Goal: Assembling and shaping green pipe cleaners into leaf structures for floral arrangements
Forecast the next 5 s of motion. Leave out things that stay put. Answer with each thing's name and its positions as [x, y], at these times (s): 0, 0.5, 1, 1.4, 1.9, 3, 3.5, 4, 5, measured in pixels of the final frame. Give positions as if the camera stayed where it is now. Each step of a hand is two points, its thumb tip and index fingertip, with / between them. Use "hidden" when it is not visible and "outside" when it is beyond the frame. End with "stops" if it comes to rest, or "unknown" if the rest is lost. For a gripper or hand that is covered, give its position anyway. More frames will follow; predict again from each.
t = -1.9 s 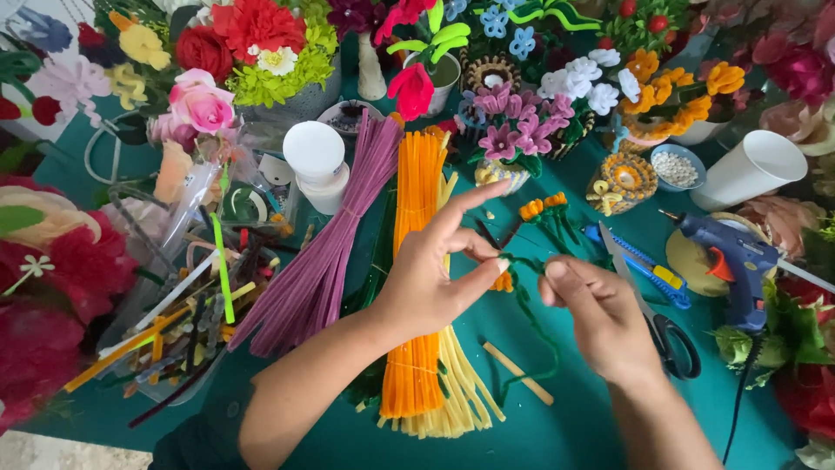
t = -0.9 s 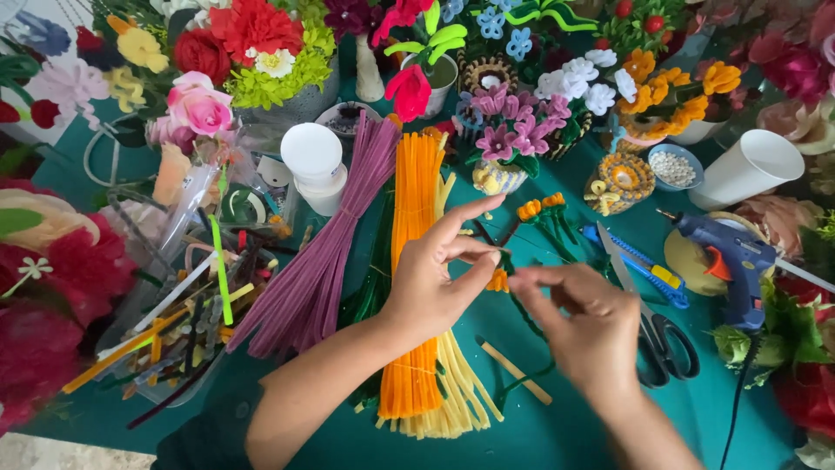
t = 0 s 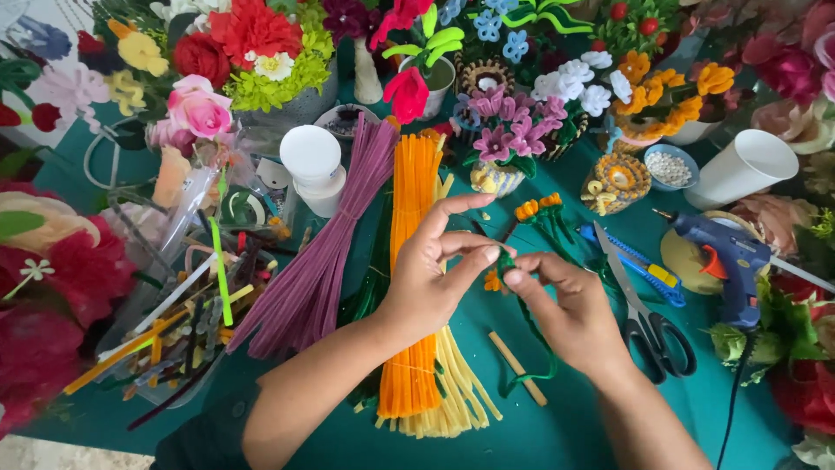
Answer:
long dark green pipe cleaner: [532, 320] [510, 268] [521, 270] [527, 273] [527, 256] [475, 358] [460, 380] [476, 387] [433, 337]
left hand: [495, 252]/[491, 199] [494, 254]/[501, 216] [488, 251]/[469, 196] [490, 250]/[467, 195] [517, 270]/[527, 277] [425, 343]/[434, 352] [434, 365]/[432, 369] [450, 402]/[460, 424] [402, 354]/[417, 366]
right hand: [510, 277]/[504, 281] [515, 282]/[512, 280] [504, 277]/[501, 268] [509, 292]/[515, 258] [536, 261]/[552, 294] [597, 399]/[569, 386] [582, 462]/outside [527, 402]/[534, 392] [633, 435]/[617, 411]

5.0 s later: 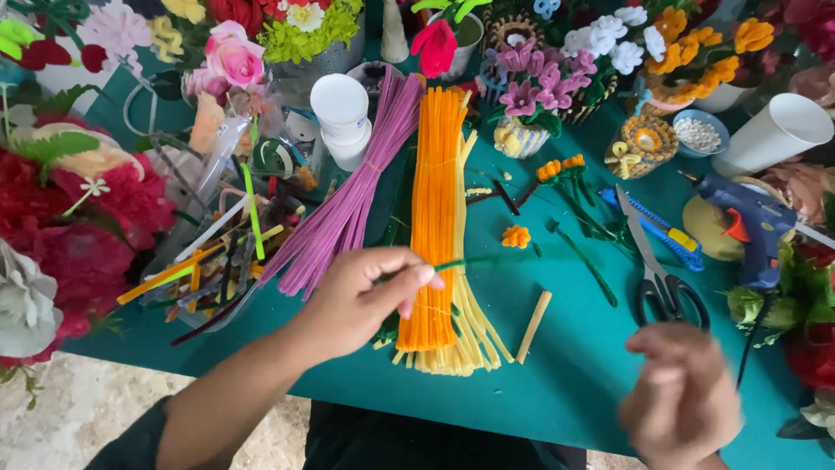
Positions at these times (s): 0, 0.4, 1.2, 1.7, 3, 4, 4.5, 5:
long dark green pipe cleaner: [457, 264] [470, 301] [475, 442] [461, 435] [540, 321] [582, 389] [551, 268] [539, 289]
left hand: [427, 276]/[440, 291] [446, 288]/[407, 326] [445, 436]/[411, 406] [415, 408]/[397, 378] [411, 256]/[414, 256] [473, 348]/[486, 347] [521, 286]/[536, 255] [487, 246]/[486, 243]
right hand: [644, 365]/[630, 345] [526, 309]/[518, 288] [583, 446]/[605, 466] [729, 436]/[714, 421] [716, 422]/[686, 387] [506, 380]/[491, 353] [561, 265]/[554, 312] [573, 297]/[540, 325]

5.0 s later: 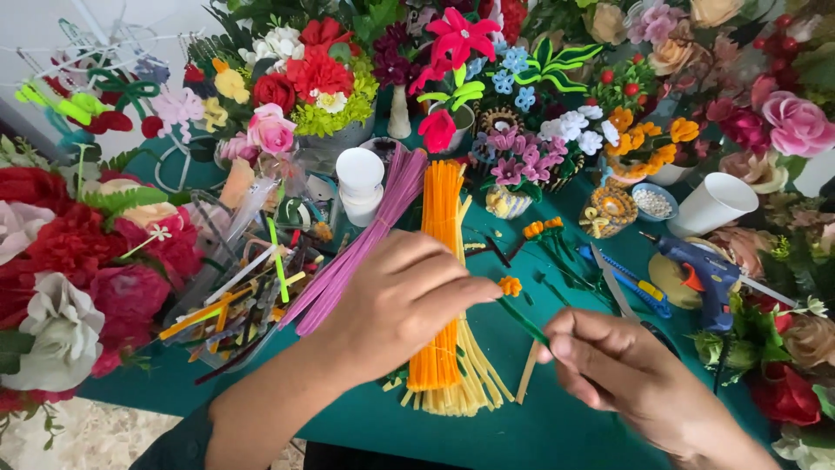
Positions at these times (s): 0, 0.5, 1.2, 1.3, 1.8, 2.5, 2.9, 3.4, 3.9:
long dark green pipe cleaner: [530, 326] [514, 314] [514, 302] [506, 305] [482, 362] [506, 350] [573, 354] [583, 428] [531, 421]
left hand: [488, 290]/[488, 287] [425, 276]/[418, 285] [377, 273]/[381, 278] [374, 271]/[375, 276] [397, 293]/[394, 297] [410, 310]/[402, 311] [435, 442]/[426, 409] outside/[488, 459] [493, 385]/[547, 371]
right hand: [557, 336]/[531, 361] [603, 351]/[589, 328] [664, 335]/[652, 339] [655, 348]/[646, 349] [677, 413]/[650, 404] [507, 420]/[484, 426] [566, 346]/[523, 338] [659, 343]/[632, 380] [535, 452]/outside

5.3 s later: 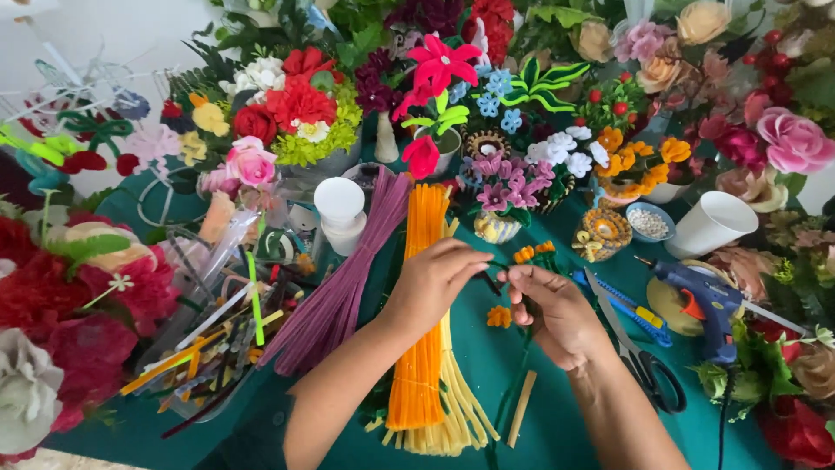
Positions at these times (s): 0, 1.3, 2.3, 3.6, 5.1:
long dark green pipe cleaner: [524, 352] [509, 386] [584, 354] [500, 274] [496, 279]
left hand: [485, 261]/[491, 257] [489, 279]/[493, 274] [484, 280]/[488, 277] [492, 283]/[498, 273] [495, 288]/[500, 280]
right hand: [512, 273]/[502, 280] [495, 285]/[490, 290] [504, 280]/[492, 278] [499, 284]/[492, 314] [509, 286]/[496, 288]

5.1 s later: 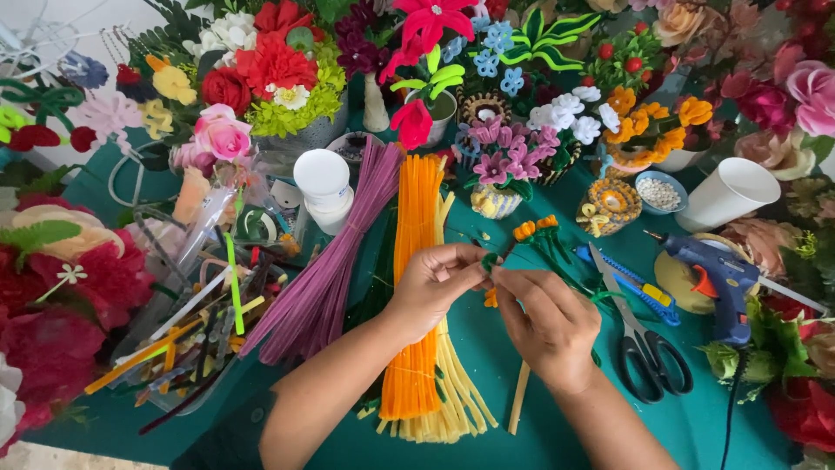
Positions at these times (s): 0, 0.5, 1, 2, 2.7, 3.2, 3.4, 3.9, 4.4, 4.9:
long dark green pipe cleaner: [493, 262] [494, 263] [518, 299] [486, 381] [559, 375] [556, 381] [500, 272] [527, 349] [475, 355] [469, 353]
left hand: [492, 271]/[498, 262] [493, 275]/[497, 264] [480, 263]/[480, 265] [501, 331]/[499, 342] [509, 297]/[511, 297] [498, 288]/[500, 288] [482, 264]/[490, 261] [489, 269]/[493, 270] [486, 269]/[485, 271] [481, 278]/[486, 276]
right hand: [507, 271]/[493, 275] [508, 268]/[493, 273] [533, 289]/[529, 279] [521, 326]/[494, 312] [517, 285]/[523, 317] [495, 280]/[500, 292] [521, 278]/[505, 312] [524, 276]/[499, 276] [513, 289]/[509, 271] [490, 306]/[504, 274]

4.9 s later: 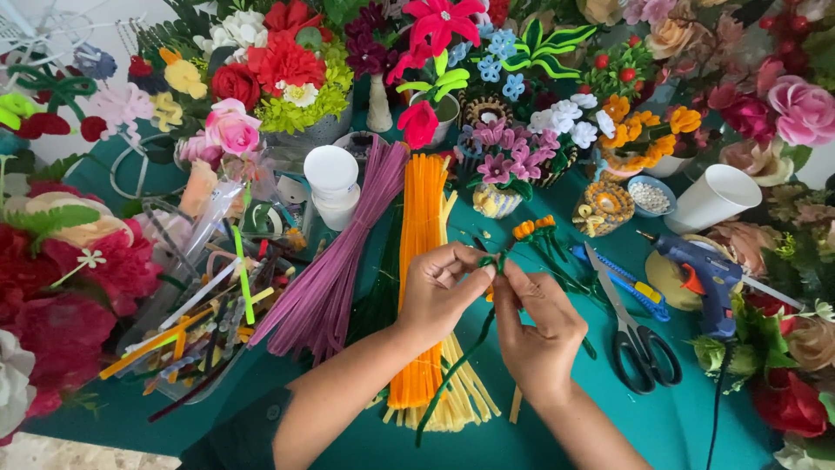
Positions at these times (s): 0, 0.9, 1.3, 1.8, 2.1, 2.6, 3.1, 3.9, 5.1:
long dark green pipe cleaner: [478, 342] [459, 337] [459, 338] [463, 339] [467, 341] [468, 348] [476, 340] [477, 336] [529, 326]
left hand: [490, 271]/[494, 269] [500, 265]/[499, 263] [505, 267]/[505, 265] [506, 273]/[504, 277] [509, 282]/[511, 285] [516, 291]/[516, 289] [508, 273]/[507, 270] [500, 264]/[501, 259] [494, 268]/[498, 250]
right hand: [497, 298]/[512, 267] [517, 253]/[520, 251] [520, 255]/[511, 271] [539, 263]/[518, 260] [549, 288]/[526, 272] [531, 290]/[527, 277] [520, 256]/[516, 271] [513, 260]/[511, 265] [533, 282]/[515, 260]

